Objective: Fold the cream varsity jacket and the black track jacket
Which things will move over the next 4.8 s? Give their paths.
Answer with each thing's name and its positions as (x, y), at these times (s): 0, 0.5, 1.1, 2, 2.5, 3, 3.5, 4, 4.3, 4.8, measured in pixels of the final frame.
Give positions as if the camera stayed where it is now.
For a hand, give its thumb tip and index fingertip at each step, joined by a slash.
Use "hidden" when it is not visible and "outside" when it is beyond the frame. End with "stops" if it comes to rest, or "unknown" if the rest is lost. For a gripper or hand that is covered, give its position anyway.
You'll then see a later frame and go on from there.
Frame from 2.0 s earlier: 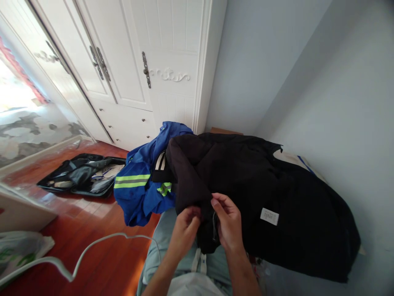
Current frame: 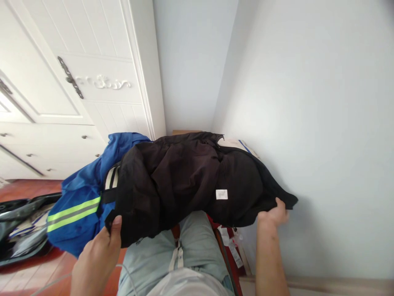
black track jacket: (191, 183) (181, 177) (187, 174) stops
left hand: (122, 217)/(121, 234) (127, 219)/(130, 224) (152, 214)/(153, 213) (177, 194)/(171, 187) (177, 199)/(176, 188) (181, 204)/(178, 196) (180, 206)/(178, 196) (180, 207)/(179, 198) (179, 210)/(180, 201) (178, 213)/(181, 204)
right hand: (276, 197)/(280, 199) (213, 192)/(220, 183) (205, 201)/(204, 196) (191, 204)/(191, 203) (187, 210)/(189, 205) (187, 209)/(190, 203) (186, 210)/(191, 204) (184, 211)/(190, 206) stops

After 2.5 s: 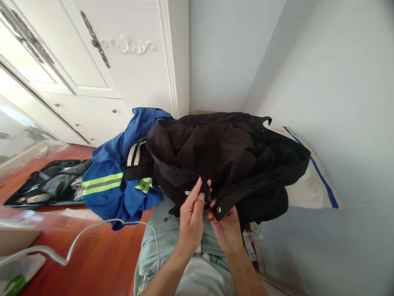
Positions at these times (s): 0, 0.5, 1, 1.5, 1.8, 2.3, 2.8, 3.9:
left hand: (203, 194)/(200, 178) (207, 200)/(202, 187) (206, 202)/(204, 189) (205, 203)/(204, 191) (204, 207)/(206, 195) (203, 210)/(207, 199) (202, 210)/(203, 198) (203, 210)/(202, 202)
right hand: (215, 210)/(217, 202) (214, 207)/(217, 199) (212, 208)/(217, 199) (209, 208)/(216, 202) (210, 208)/(217, 202) (209, 207)/(217, 205) (219, 214)/(217, 210) (206, 214)/(210, 218)

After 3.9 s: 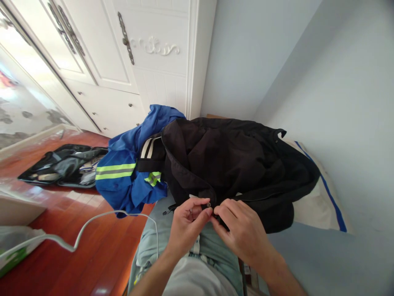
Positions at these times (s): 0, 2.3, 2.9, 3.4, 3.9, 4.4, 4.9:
black track jacket: (231, 166) (214, 178) (228, 163) (224, 158) (225, 168) (219, 169) (216, 166)
left hand: (211, 210)/(210, 202) (194, 205)/(193, 206) (199, 139)/(205, 120) (211, 94)/(203, 107) (212, 141)/(209, 148) (203, 147)/(196, 154) (199, 151)/(201, 152)
right hand: (214, 214)/(217, 219) (218, 117)/(220, 123) (255, 106)/(253, 110) (228, 117)/(229, 123) (214, 118)/(214, 123) (210, 122)/(209, 122) (244, 105)/(236, 111)

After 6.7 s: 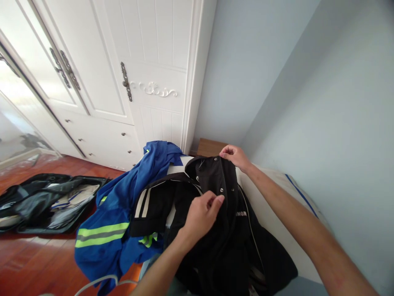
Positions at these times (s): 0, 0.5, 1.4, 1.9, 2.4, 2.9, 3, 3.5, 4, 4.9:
black track jacket: (223, 232) (220, 229) (223, 233) (224, 239) (228, 236) (234, 234) (235, 233) (224, 240) (216, 241) (217, 242)
left hand: (220, 197)/(216, 206) (192, 174)/(189, 166) (206, 170)/(208, 167) (203, 184)/(207, 181) (190, 176)/(196, 174) (213, 167)/(207, 169) (212, 163)/(205, 165) (225, 179)/(218, 180) (233, 173)/(224, 175) (203, 166)/(199, 173)
right hand: (219, 154)/(223, 155) (233, 180)/(227, 166) (242, 173)/(234, 162) (241, 188)/(231, 184) (249, 189)/(249, 180) (258, 181)/(265, 177) (262, 179)/(269, 176) (243, 180)/(237, 171) (242, 178)/(243, 180) (255, 171)/(246, 167)

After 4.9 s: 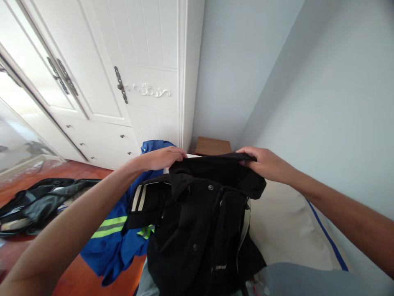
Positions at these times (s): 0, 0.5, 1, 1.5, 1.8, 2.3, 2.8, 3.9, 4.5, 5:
left hand: (190, 157)/(187, 165) (188, 156)/(189, 156) (192, 172)/(182, 171) (185, 160)/(169, 164) (178, 163)/(184, 164) (188, 157)/(184, 161) (201, 165)/(202, 159) (207, 181)/(213, 174) (205, 186)/(214, 182) (205, 189)/(210, 180)
right hand: (241, 160)/(233, 158) (233, 158)/(236, 163) (228, 155)/(243, 166) (241, 174)/(244, 173) (248, 170)/(244, 173) (219, 167)/(209, 156) (212, 173)/(207, 174) (216, 184)/(215, 185) (215, 188)/(217, 189) (215, 191)/(218, 193)

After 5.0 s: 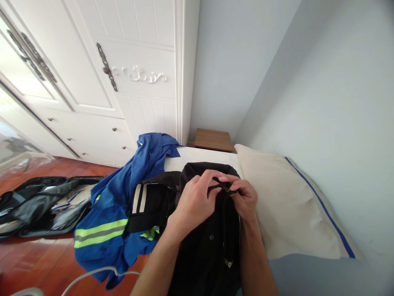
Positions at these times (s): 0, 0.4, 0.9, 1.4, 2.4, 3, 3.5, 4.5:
black track jacket: (211, 232) (210, 235) (209, 237) (210, 234) (211, 223) (212, 224) (212, 221) (208, 221)
left hand: (216, 188)/(223, 178) (218, 190)/(226, 183) (220, 192)/(228, 190) (220, 191)/(227, 190) (219, 157)/(221, 151) (211, 203)/(208, 205) (208, 200)/(208, 201) (215, 206)/(214, 202)
right hand: (229, 190)/(232, 191) (231, 191)/(232, 192) (230, 191)/(234, 193) (230, 189)/(235, 191) (220, 192)/(221, 198) (223, 199)/(218, 193) (226, 202)/(228, 197) (220, 206)/(220, 192)

